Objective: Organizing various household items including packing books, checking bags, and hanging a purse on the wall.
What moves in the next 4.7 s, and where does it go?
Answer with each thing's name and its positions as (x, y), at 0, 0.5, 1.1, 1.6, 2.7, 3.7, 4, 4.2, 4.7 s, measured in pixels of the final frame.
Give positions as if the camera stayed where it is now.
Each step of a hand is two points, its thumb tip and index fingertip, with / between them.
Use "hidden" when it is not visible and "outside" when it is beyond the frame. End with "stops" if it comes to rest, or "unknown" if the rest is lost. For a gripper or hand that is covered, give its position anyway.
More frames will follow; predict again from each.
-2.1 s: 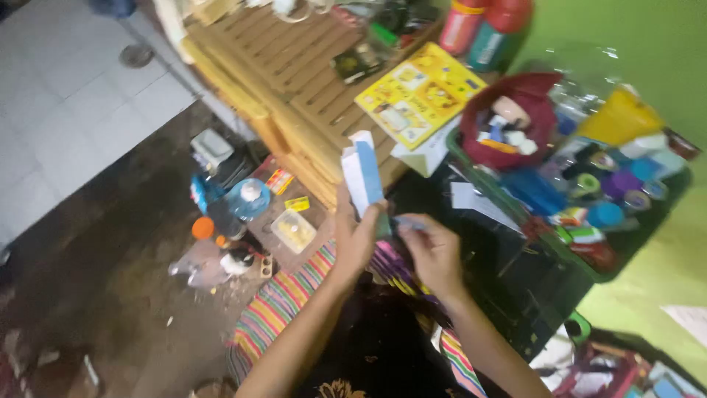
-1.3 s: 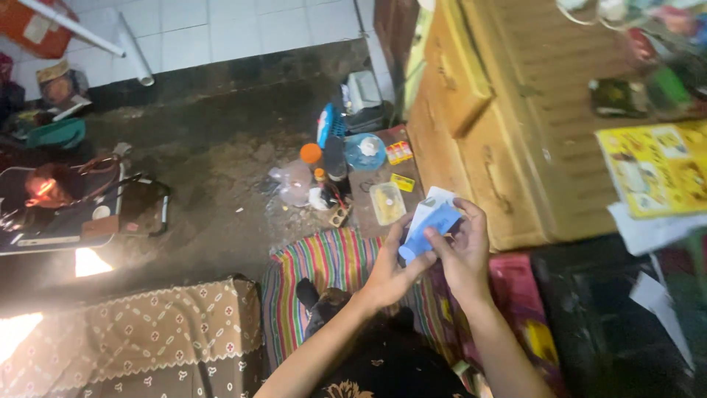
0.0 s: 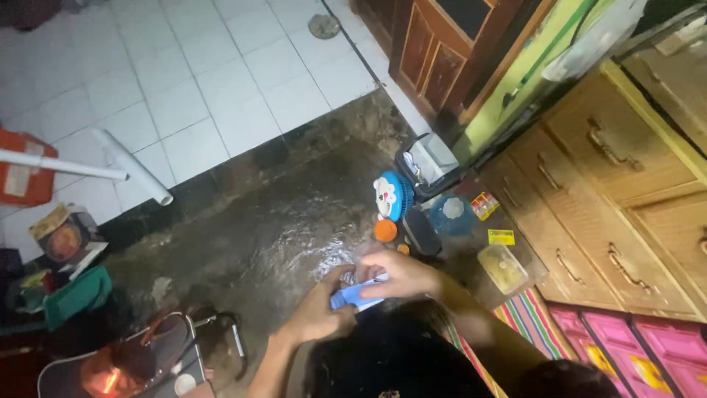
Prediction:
blue and white paper packaging: (358, 294) (291, 182) (405, 166) (424, 152) hidden hidden hidden hidden (431, 153)
grey swing lid of trash bin: (433, 157) (433, 157) (433, 157) (433, 157) (433, 157) (440, 149) stops
left hand: (352, 310)/(353, 270) (273, 182)/(279, 152) (367, 132)/(377, 121) (396, 149)/(409, 141) (413, 167)/(409, 169) (428, 149)/(440, 144) stops
right hand: (363, 297)/(363, 283) (307, 195)/(305, 183) (412, 172)/(417, 167) (426, 162)/(431, 154) (410, 175)/(410, 176) (417, 164)/(421, 170) (417, 168)/(417, 172) (415, 174)/(414, 176) (449, 190)/(467, 184)

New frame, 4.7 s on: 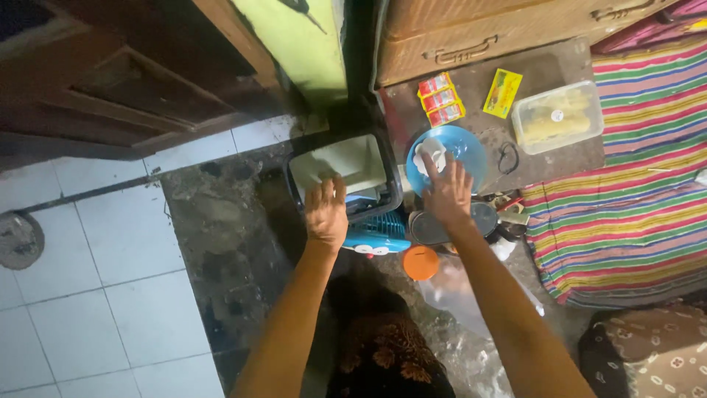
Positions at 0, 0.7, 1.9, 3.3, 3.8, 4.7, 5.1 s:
grey swing lid of trash bin: (338, 168) (337, 166) (327, 172) (346, 172) (347, 192) stops
crumpled white wrapper: (429, 156) (427, 160) (360, 207) (374, 110) hidden hidden hidden
left hand: (339, 198)/(337, 176) (337, 203)/(336, 173) (355, 220)/(368, 215) (331, 202)/(309, 154) (331, 222)/(315, 179) (325, 217)/(308, 168) (331, 217)/(313, 167)
right hand: (424, 182)/(430, 150) (432, 172)/(424, 159) (364, 243)/(363, 217) (394, 129)/(385, 111) (361, 164)/(364, 160) (358, 160)/(356, 164) (321, 156)/(351, 154)

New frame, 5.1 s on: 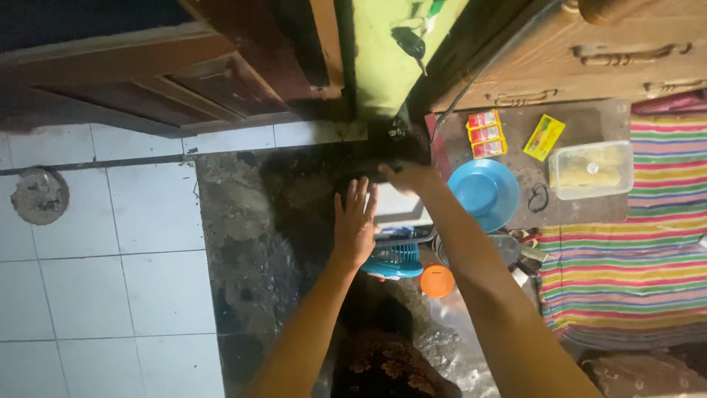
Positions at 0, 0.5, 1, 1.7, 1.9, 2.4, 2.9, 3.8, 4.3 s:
grey swing lid of trash bin: (394, 205) (387, 184) (394, 193) (381, 195) stops
left hand: (377, 229)/(374, 183) (384, 221)/(373, 168) (384, 218)/(376, 168) (353, 283)/(322, 265) (348, 288)/(331, 269) (339, 291)/(332, 274) (353, 322)/(349, 315) (333, 338)/(323, 315) (343, 374)/(333, 355)
right hand: (376, 171)/(398, 172) (390, 199)/(401, 167) (402, 201)/(406, 181) (404, 283)/(400, 276) (377, 299)/(373, 291) (378, 288)/(369, 277) (370, 302)/(370, 302) (398, 317)/(392, 305) (431, 341)/(432, 326)

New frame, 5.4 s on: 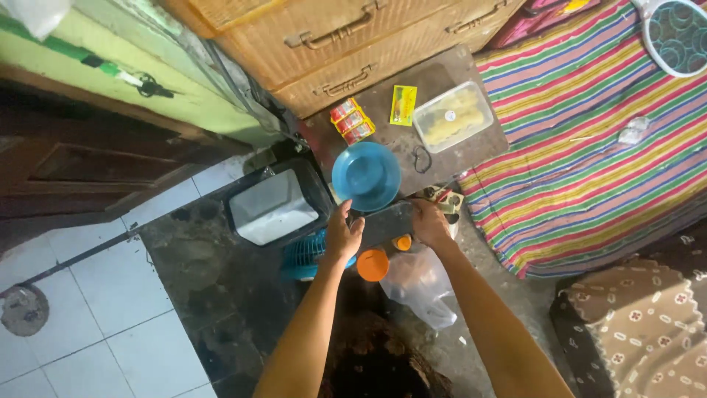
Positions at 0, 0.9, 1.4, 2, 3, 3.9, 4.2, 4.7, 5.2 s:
strip of red and yellow sachets: (352, 121) (352, 121) (347, 120) (362, 114) (353, 171) stops
yellow packet: (403, 105) (403, 105) (403, 105) (403, 105) (403, 105) (390, 108) outside hidden hidden
left hand: (362, 218)/(349, 199) (359, 201)/(343, 179) (312, 174)/(297, 149) (317, 173)/(303, 153) (318, 175)/(307, 155) (352, 152)/(333, 114) unknown
right hand: (412, 209)/(412, 202) (390, 166)/(392, 163) (345, 133)/(361, 109) (365, 122)/(369, 115) (382, 131)/(384, 108) (400, 121)/(408, 102) outside unknown

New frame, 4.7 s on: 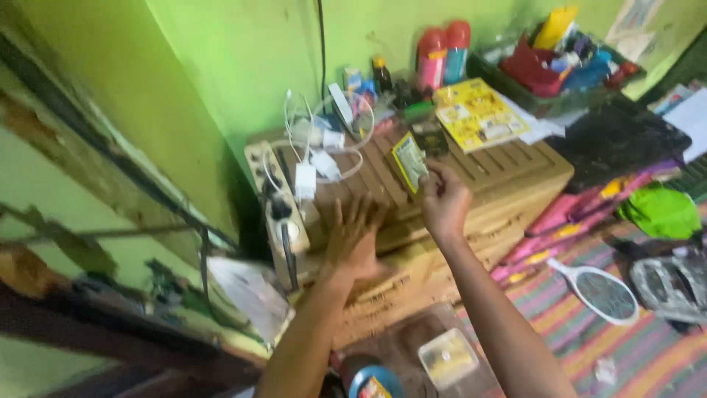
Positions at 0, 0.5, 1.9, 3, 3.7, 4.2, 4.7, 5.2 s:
yellow packet: (410, 161) (374, 104) hidden hidden hidden hidden hidden hidden
left hand: (396, 275)/(382, 202) (398, 274)/(383, 201) (419, 395)/(419, 379) outside outside outside outside outside
right hand: (425, 179)/(427, 169) (380, 120)/(375, 104) (464, 394)/(466, 394) outside outside outside outside outside

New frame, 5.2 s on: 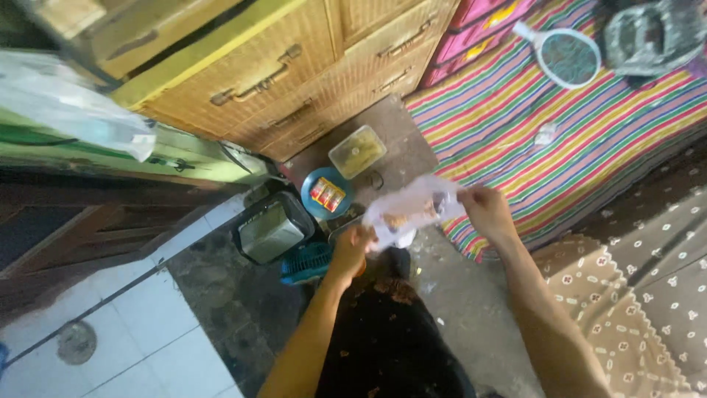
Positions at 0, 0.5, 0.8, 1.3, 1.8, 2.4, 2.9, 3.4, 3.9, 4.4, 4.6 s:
translucent plastic bag with food: (411, 210) (375, 159) (376, 167) stops
left hand: (373, 232)/(374, 239) (347, 161)/(345, 162) (360, 171)/(354, 171) (361, 187)/(354, 183) (321, 281)/(317, 275) (354, 304)/(350, 299) (355, 280)/(344, 278) (359, 261)/(352, 257) (361, 268)/(352, 268) (379, 297)/(373, 286) (387, 310)/(388, 297)
right hand: (461, 193)/(464, 201) (417, 124)/(420, 132) (415, 134)/(418, 139) (436, 148)/(438, 137) (430, 243)/(426, 234) (431, 270)/(427, 265) (383, 253)/(380, 240) (379, 247)/(375, 240) (381, 254)/(376, 239) (436, 292)/(434, 282) (498, 334)/(504, 318)

